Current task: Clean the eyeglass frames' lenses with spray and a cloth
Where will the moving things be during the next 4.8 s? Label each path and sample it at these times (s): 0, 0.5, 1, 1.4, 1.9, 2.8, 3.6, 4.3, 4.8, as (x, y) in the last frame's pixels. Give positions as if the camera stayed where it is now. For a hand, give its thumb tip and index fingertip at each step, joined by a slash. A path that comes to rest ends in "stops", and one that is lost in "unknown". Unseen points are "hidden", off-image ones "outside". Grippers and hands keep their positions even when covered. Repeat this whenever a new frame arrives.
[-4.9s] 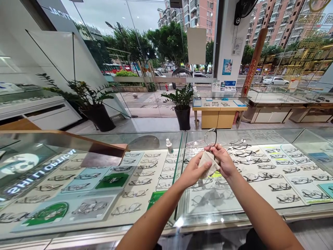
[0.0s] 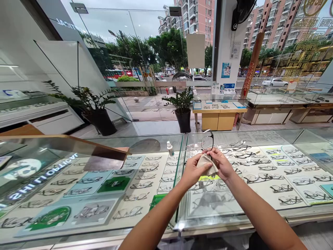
beige cleaning cloth: (207, 164) (206, 163) (199, 156) (199, 156) (196, 155) (196, 160) (194, 159) (188, 146) (178, 128)
black-browed eyeglasses: (208, 148) (208, 149) (206, 152) (206, 151) (202, 155) (201, 160) (201, 159) (214, 142) (215, 131)
left hand: (212, 163)/(209, 160) (204, 155)/(206, 162) (194, 147)/(198, 155) (192, 145)/(198, 152) (193, 146)/(197, 152) (197, 150)/(195, 156) (192, 147)/(192, 156) (197, 141)/(188, 151) (201, 135)/(189, 109)
right hand: (210, 152)/(209, 154) (208, 154)/(208, 155) (208, 153)/(208, 158) (206, 154)/(207, 158) (200, 159)/(204, 162) (197, 167)/(200, 169) (200, 163)/(202, 168) (218, 143)/(217, 145) (215, 132)/(215, 138)

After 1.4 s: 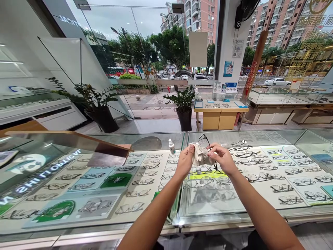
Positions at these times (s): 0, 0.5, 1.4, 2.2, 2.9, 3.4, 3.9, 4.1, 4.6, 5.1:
beige cleaning cloth: (200, 155) (198, 154) (197, 158) (195, 157) (189, 145) (180, 126) (177, 129) (176, 130) (172, 134) (170, 134)
black-browed eyeglasses: (207, 150) (204, 153) (202, 159) (203, 158) (216, 141) (218, 130) (214, 143) (214, 142) (204, 122) (204, 120)
left hand: (193, 144)/(200, 151) (195, 144)/(199, 151) (199, 148)/(196, 154) (194, 146)/(194, 154) (199, 139)/(190, 149) (203, 134)/(192, 108) (208, 146)/(204, 119) (208, 144)/(205, 121) (197, 129)/(179, 112) (193, 129)/(176, 111)
right hand: (208, 152)/(209, 156) (202, 157)/(205, 161) (199, 166)/(201, 168) (201, 162)/(203, 166) (220, 142)/(219, 144) (218, 130)/(218, 137) (215, 139)/(217, 147) (217, 137)/(216, 148) (218, 133)/(226, 113) (218, 130)/(228, 112)

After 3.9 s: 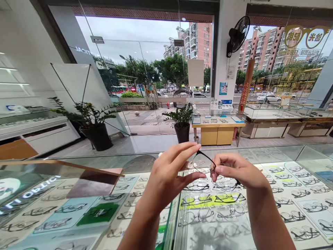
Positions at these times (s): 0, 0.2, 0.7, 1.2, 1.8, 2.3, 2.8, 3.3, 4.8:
beige cleaning cloth: (173, 157) (172, 159) (168, 164) (164, 164) (164, 164) (167, 165) (166, 166) (165, 166) (169, 167)
black-browed eyeglasses: (213, 172) (213, 170) (201, 149) stops
left hand: (206, 175)/(202, 145) (206, 173)/(202, 147) (194, 157)/(175, 139) (190, 157)/(173, 137) (187, 156)/(173, 140) (189, 156)/(174, 141) (189, 157)/(174, 141) (187, 157)/(174, 140) (191, 155)/(175, 141)
right hand: (213, 169)/(216, 176) (215, 166)/(216, 176) (216, 160)/(224, 138) (217, 156)/(225, 137) (220, 156)/(227, 134) (221, 154)/(229, 137) (221, 156)/(228, 138) (221, 157)/(228, 139) (220, 153)/(223, 139)

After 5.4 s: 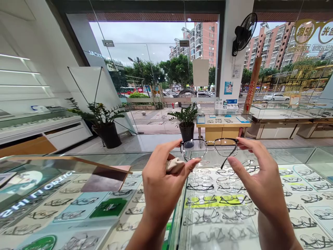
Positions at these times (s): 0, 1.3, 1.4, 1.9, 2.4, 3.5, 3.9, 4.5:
beige cleaning cloth: (175, 165) (178, 165) (178, 165) (179, 165) (176, 158) (178, 162) (179, 154) (183, 164)
black-browed eyeglasses: (210, 147) (210, 146) (210, 146) (211, 147) (209, 145) (208, 142) (206, 140) (211, 143)
left hand: (198, 157)/(182, 142) (201, 156)/(185, 140) (202, 157)/(185, 141) (202, 156)/(186, 140) (197, 152)/(185, 138) (198, 150)/(176, 136) (198, 146)/(181, 131) (203, 154)/(184, 137)
right hand: (230, 156)/(235, 140) (227, 155)/(233, 140) (227, 155)/(232, 141) (227, 156)/(231, 141) (227, 155)/(237, 138) (236, 145)/(232, 129) (237, 146)/(232, 133) (240, 135)/(231, 134)

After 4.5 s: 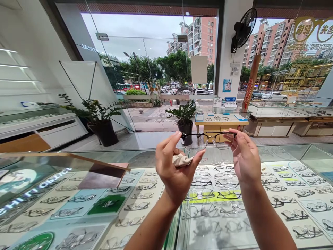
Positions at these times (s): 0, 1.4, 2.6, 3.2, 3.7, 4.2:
beige cleaning cloth: (182, 160) (182, 149) (180, 153) (192, 173) (199, 185) (206, 199)
black-browed eyeglasses: (209, 139) (212, 142) (206, 138) (210, 153) (211, 166) (219, 193)
left hand: (201, 150)/(182, 133) (204, 146)/(189, 131) (202, 149)/(180, 133) (197, 141)/(202, 140) unknown
right hand: (238, 131)/(228, 130) (239, 137)/(232, 138) (231, 133)/(223, 132) (213, 161)/(211, 138) (212, 163)/(206, 150) (225, 181)/(218, 179)

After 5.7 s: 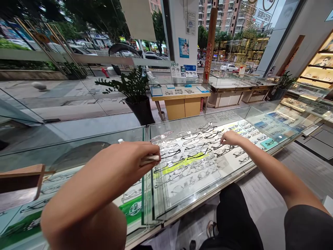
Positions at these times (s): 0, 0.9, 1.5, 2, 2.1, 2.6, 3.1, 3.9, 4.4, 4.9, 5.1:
beige cleaning cloth: (151, 159) (152, 161) (157, 150) (147, 154) (146, 156) (152, 157) (152, 156) (145, 147) (145, 149) (165, 151) (161, 153)
thin dark eyeglasses with tag: (212, 138) (213, 137) (210, 130) (166, 136) (164, 138) (164, 144) (165, 144) (173, 143) (167, 135) (176, 132) (179, 129)
left hand: (155, 160)/(148, 167) (152, 165)/(151, 166) (158, 154)/(159, 154) (157, 140)/(146, 143) (157, 140)/(149, 144) (167, 145)/(162, 148) (166, 144)/(161, 148) (151, 140)/(153, 142) (153, 141)/(151, 136) (170, 147)/(171, 147) (169, 147)/(167, 142)
right hand: (223, 143)/(221, 144) (219, 138)/(217, 139) (214, 126)/(212, 126) (171, 135)/(166, 135) (170, 138)/(165, 138) (170, 144)/(163, 146) (165, 143)/(168, 145) (175, 142)/(179, 143) (175, 136)/(178, 138) (179, 132)/(180, 134) (183, 128)/(183, 131)

